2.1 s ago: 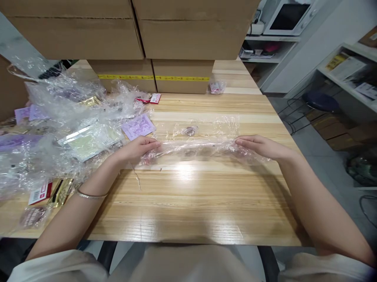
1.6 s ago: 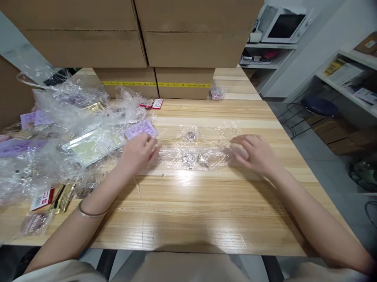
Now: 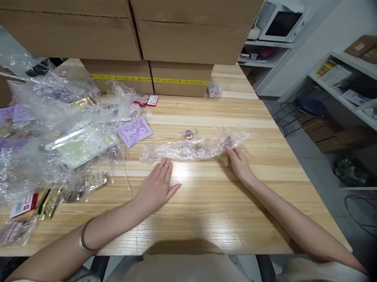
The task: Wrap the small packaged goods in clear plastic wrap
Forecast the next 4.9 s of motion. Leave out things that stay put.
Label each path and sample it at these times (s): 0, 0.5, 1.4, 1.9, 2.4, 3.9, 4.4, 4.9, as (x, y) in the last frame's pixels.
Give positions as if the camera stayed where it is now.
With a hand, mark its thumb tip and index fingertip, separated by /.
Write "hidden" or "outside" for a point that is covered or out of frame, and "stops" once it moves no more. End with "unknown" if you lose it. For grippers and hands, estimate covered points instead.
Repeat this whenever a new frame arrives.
clear plastic wrap with small snacks inside: (194, 149) (172, 150) (194, 155) (206, 141) (212, 87) (213, 90) stops
clear plastic wrap sheet: hidden hidden hidden hidden hidden (113, 129) (114, 132) (160, 121)
left hand: (180, 185)/(173, 163) (172, 168)/(162, 155) (187, 171)/(197, 153) (185, 146)/(183, 132) (178, 147)/(183, 143) (143, 122)/(137, 122) (152, 123)/(149, 133) (198, 169)/(202, 168)
right hand: (224, 149)/(220, 145) (191, 163)/(181, 152) (199, 168)/(192, 150) (214, 136)/(215, 133) (211, 87)/(214, 88) unknown

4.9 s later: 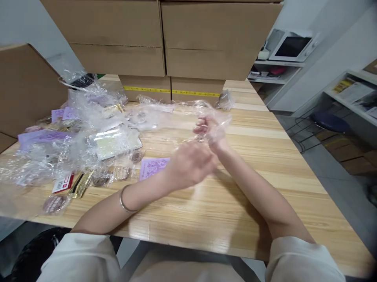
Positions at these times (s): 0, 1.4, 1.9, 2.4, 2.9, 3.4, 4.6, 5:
small round brown snack in clear packet: (200, 138) (200, 138) (200, 138) (200, 138) (199, 137) (232, 189) (218, 173) (218, 173)
clear plastic wrap sheet: (180, 121) (258, 136) (294, 102) (220, 195) (214, 200) (214, 200) (212, 184) (217, 181)
small brown candy in clear wrapper: (123, 172) (123, 172) (123, 172) (128, 177) (134, 182) hidden (221, 179) (221, 179)
left hand: (211, 162)/(214, 162) (180, 144)/(183, 132) (176, 96)/(183, 99) (181, 158)/(177, 164) (142, 183)/(134, 177) (148, 194)/(168, 170) (191, 137)/(190, 140) (201, 247)/(217, 211)
right hand: (203, 109)/(198, 118) (356, 99)/(275, 131) unknown

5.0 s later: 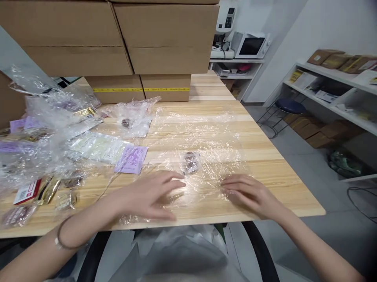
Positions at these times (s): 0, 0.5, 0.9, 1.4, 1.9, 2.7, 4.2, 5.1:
small round brown snack in clear packet: (190, 157) (190, 157) (190, 157) (190, 157) (203, 152) (200, 153) hidden hidden
clear plastic wrap sheet: (191, 164) (194, 152) (190, 144) (188, 142) (189, 144) (188, 145) (191, 143) (189, 147)
small brown candy in clear wrapper: (191, 166) (191, 166) (191, 166) (191, 166) (191, 155) (189, 155) hidden hidden
left hand: (172, 220)/(187, 187) (152, 193)/(163, 175) (148, 154)/(141, 167) (151, 172)/(164, 161) (141, 148)/(141, 153) (147, 155)/(154, 152) (160, 152)/(165, 149) (173, 163)/(172, 161)
right hand: (235, 193)/(224, 189) (230, 148)/(231, 157) (228, 144)/(233, 150) (224, 167)/(211, 155) (232, 145)/(233, 149) (227, 159)/(217, 154) (228, 152)/(222, 148) (233, 145)/(240, 137)

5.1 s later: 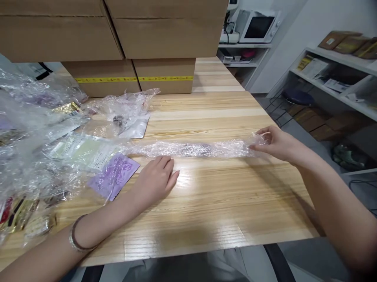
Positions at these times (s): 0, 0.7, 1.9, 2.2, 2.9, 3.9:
clear plastic wrap sheet: (194, 149) (164, 148) (212, 102) (198, 83) stops
purple sachet: (114, 176) (114, 176) (114, 176) (105, 167) (153, 178) (179, 174)
clear plastic wrap sheet: hidden hidden (135, 158) (136, 157) (166, 166) (203, 166)
left hand: (177, 172)/(175, 168) (175, 166)/(164, 152) (148, 165)/(140, 152) (150, 163)/(147, 152) (209, 201)/(218, 190) (177, 181)/(169, 163)
right hand: (249, 146)/(256, 136) (190, 159)/(183, 147) (213, 114)/(213, 106) (192, 94)/(204, 83) (194, 149)/(196, 135) (216, 137)/(224, 114)

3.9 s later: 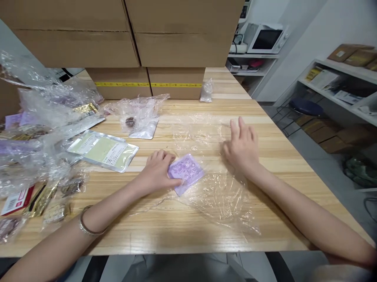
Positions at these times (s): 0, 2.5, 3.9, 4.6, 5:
purple sachet: (186, 173) (212, 159) (212, 159) hidden hidden
clear plastic wrap sheet: (209, 168) (215, 176) (204, 156) (194, 144) (189, 144)
silver foil pouch with green label: (107, 151) (102, 138) (212, 163) (211, 157) (208, 156)
left hand: (183, 181)/(176, 163) (114, 147)/(115, 149) (184, 190)/(185, 195) (180, 157)/(173, 168) (199, 187)/(208, 179)
right hand: (223, 141)/(231, 120) (225, 143)/(229, 153) (211, 211)/(196, 180) (228, 146)/(232, 148) (214, 152)/(209, 138)

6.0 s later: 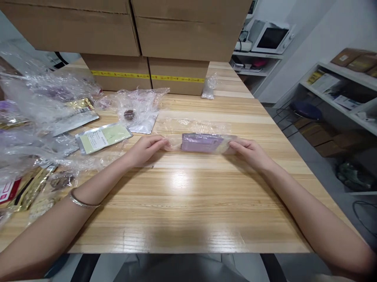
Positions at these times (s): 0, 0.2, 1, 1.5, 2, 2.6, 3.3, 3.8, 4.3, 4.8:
purple sachet: (201, 143) (198, 151) hidden hidden hidden hidden hidden hidden hidden hidden
clear plastic wrap sheet: (194, 136) (195, 148) (195, 146) (188, 148) (194, 140) (190, 143) (223, 115) (233, 66) (213, 85) (215, 84)
silver foil pouch with green label: (207, 143) (204, 152) (207, 147) (203, 150) (202, 140) (190, 142) (223, 114) (233, 66) (213, 85) (215, 84)
silver foil pouch with green label: (104, 138) (104, 138) (104, 138) (104, 138) (104, 138) (104, 138) (104, 138) (104, 138) (105, 133) (151, 141)
left hand: (169, 140)/(169, 149) (170, 143)/(164, 152) (171, 144)/(172, 140) (180, 164)/(178, 146) (174, 146)/(181, 140) (189, 146)/(187, 140) (164, 139)/(164, 137) (136, 132)/(140, 128) (126, 142)/(120, 129) (152, 151)/(152, 141)
right hand: (228, 144)/(226, 152) (221, 148)/(227, 156) (222, 148)/(223, 146) (205, 168)/(203, 146) (214, 148)/(208, 136) (198, 156)/(203, 130) (230, 115)/(230, 117) (228, 72)/(227, 73) (220, 93)/(224, 105) (192, 149)/(194, 154)

